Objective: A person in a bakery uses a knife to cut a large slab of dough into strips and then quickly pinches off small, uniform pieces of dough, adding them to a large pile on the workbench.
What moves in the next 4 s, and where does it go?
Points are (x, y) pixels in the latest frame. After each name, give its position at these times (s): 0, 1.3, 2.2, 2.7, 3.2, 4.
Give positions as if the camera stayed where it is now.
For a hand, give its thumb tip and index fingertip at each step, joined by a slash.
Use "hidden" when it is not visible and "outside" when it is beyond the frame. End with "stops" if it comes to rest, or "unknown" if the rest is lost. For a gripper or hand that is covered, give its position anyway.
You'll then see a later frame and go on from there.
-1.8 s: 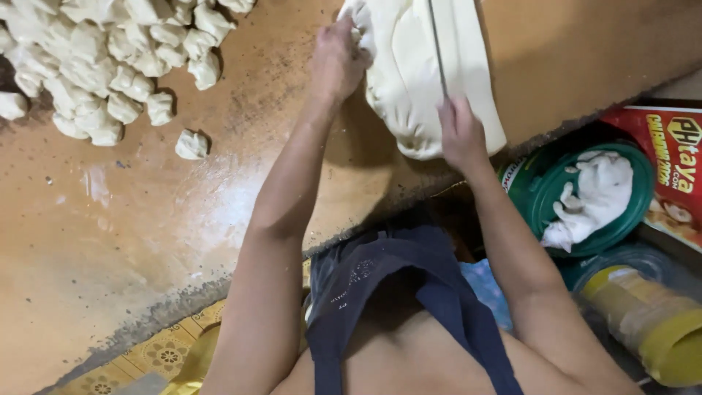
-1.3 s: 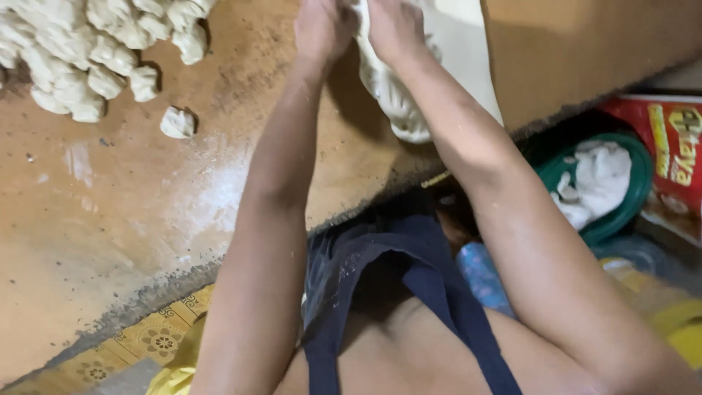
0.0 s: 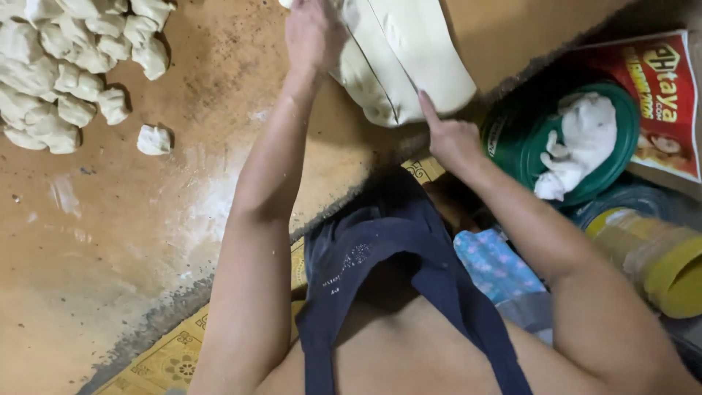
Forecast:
kitchen knife: (409, 77) hidden outside outside (481, 54) (474, 121)
large dough slab: (395, 53) (367, 34) (378, 15) hidden hidden (372, 29)
left hand: (339, 24)/(330, 3) (428, 101)/(427, 97) (390, 60)/(382, 52) unknown

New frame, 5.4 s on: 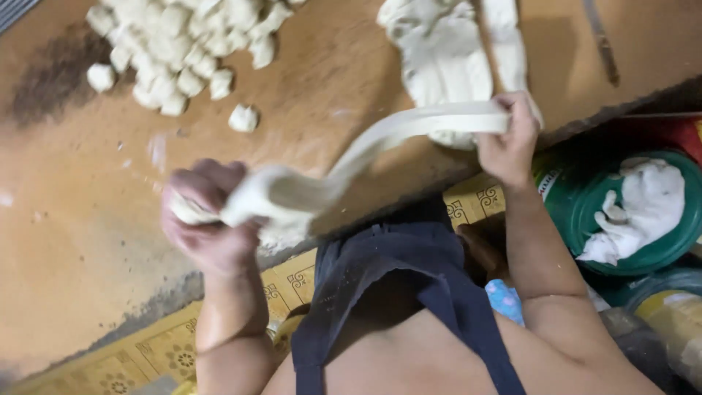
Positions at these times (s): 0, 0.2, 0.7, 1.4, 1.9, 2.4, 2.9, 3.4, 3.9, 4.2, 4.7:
dough strip: (351, 159) (270, 200) (293, 172) (265, 226) (240, 220) (240, 219) (262, 208) (256, 209) (226, 212) (243, 211) (256, 203)
left hand: (259, 207)/(218, 209) (205, 198)/(178, 197) (308, 221)/(296, 190) (333, 172)/(325, 154) (309, 167)/(310, 163) (305, 157)/(278, 128) (314, 167)/(289, 116) (328, 164)/(323, 162) (283, 162)/(266, 133) (313, 189)/(318, 182) (322, 173)/(323, 183)
right hand: (482, 116)/(488, 103) (351, 167)/(345, 143) (370, 147)/(383, 117) (299, 172)/(301, 169) (287, 165)/(290, 156) (283, 174)/(272, 161) (317, 152)/(303, 132) (303, 165)/(306, 151) (273, 172)/(261, 161) (304, 145)/(309, 122) (297, 157)/(303, 145)

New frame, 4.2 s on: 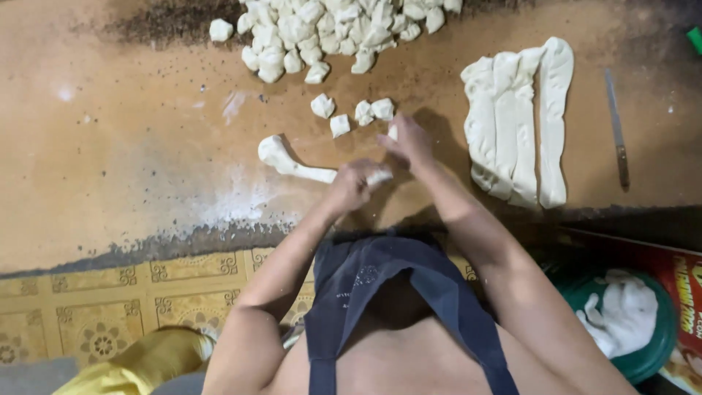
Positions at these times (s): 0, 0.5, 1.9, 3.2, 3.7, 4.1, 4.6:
dough strip: (313, 173) (319, 175) (267, 161) (341, 151) (319, 140) (338, 143) (350, 147)
left hand: (382, 177)/(388, 173) (382, 174)/(379, 183) (318, 164)/(324, 143) (351, 169)/(345, 157) (326, 147)/(320, 101) (340, 158)/(341, 153) (357, 159)/(352, 166)
right hand: (375, 147)/(387, 130) (372, 150)/(380, 143) (328, 143)/(340, 113) (328, 153)/(332, 139) (316, 143)/(311, 138) (324, 147)/(326, 119) (352, 129)/(361, 134)

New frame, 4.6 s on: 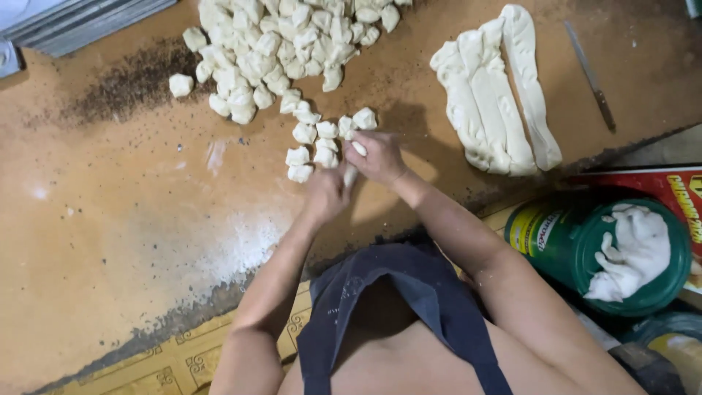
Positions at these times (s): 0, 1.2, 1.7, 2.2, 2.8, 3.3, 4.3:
dough strip: (352, 167) (333, 163) (384, 191) (355, 152) hidden hidden hidden
bunch of small dough pieces: (322, 136) (322, 136) (322, 136) (322, 136) (323, 125) (280, 9) hidden
left hand: (364, 178)/(360, 185) (340, 174)/(338, 159) (390, 192)/(388, 188) (357, 174)/(355, 164) (316, 145)/(298, 119) outside (462, 179)/(446, 144)
right hand: (348, 148)/(358, 149) (324, 165)/(320, 148) (354, 154)/(361, 134) (336, 155)/(340, 152) (339, 163)/(335, 101) (310, 15)/outside (457, 149)/(485, 137)

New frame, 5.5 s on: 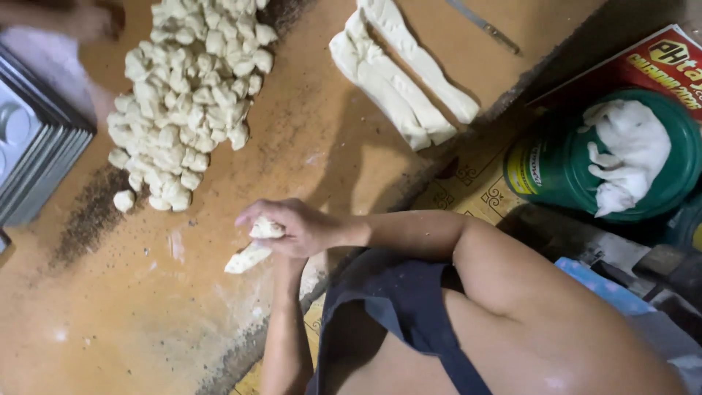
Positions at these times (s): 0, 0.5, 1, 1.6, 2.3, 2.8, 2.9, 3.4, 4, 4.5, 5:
dough strip: (257, 244) (247, 230) (242, 257) (240, 260) (225, 258) (220, 268) (225, 259) (239, 256) (226, 244) (237, 244) (200, 252)
left hand: (306, 216)/(267, 190) (245, 211)/(233, 201) (276, 240)/(276, 239) (271, 230)/(276, 246) (257, 230)/(249, 219) (254, 235)/(231, 220) (258, 230)/(252, 225) (262, 244)/(223, 214) (240, 239)/(191, 212) (246, 229)/(240, 214) (214, 234)/(155, 221)
right hand: (253, 240)/(243, 223) (228, 227)/(205, 206) (271, 201)/(274, 185) (258, 203)/(269, 202) (233, 252)/(224, 231) (240, 250)/(235, 247) (230, 239)/(225, 235) (240, 250)/(227, 237) (236, 236)/(221, 218) (220, 242)/(212, 231) (237, 237)/(218, 209)

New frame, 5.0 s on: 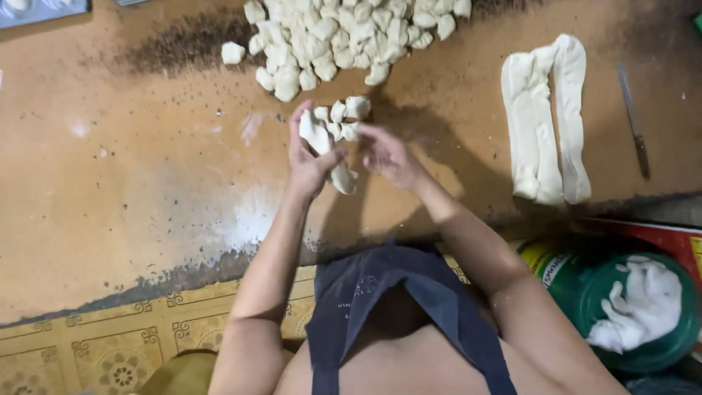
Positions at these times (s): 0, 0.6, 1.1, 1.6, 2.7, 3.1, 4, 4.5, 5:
dough strip: (327, 151) (340, 144) (366, 155) (350, 171) (351, 145) (370, 151) (409, 201) (368, 138) hidden
left hand: (351, 146)/(311, 96) (309, 122)/(286, 106) (376, 160)/(380, 149) (359, 167)/(345, 123) (365, 152)/(366, 120) (379, 162)/(381, 153) (402, 199)/(401, 198) (375, 155)/(367, 158) (343, 157)/(322, 120)
right hand: (356, 161)/(357, 125) (365, 177)/(360, 150) (354, 160)/(358, 150) (356, 152)/(362, 122) (357, 148)/(355, 142) (358, 152)/(366, 144) (373, 145)/(389, 139) (355, 145)/(363, 128) (371, 143)/(383, 91)

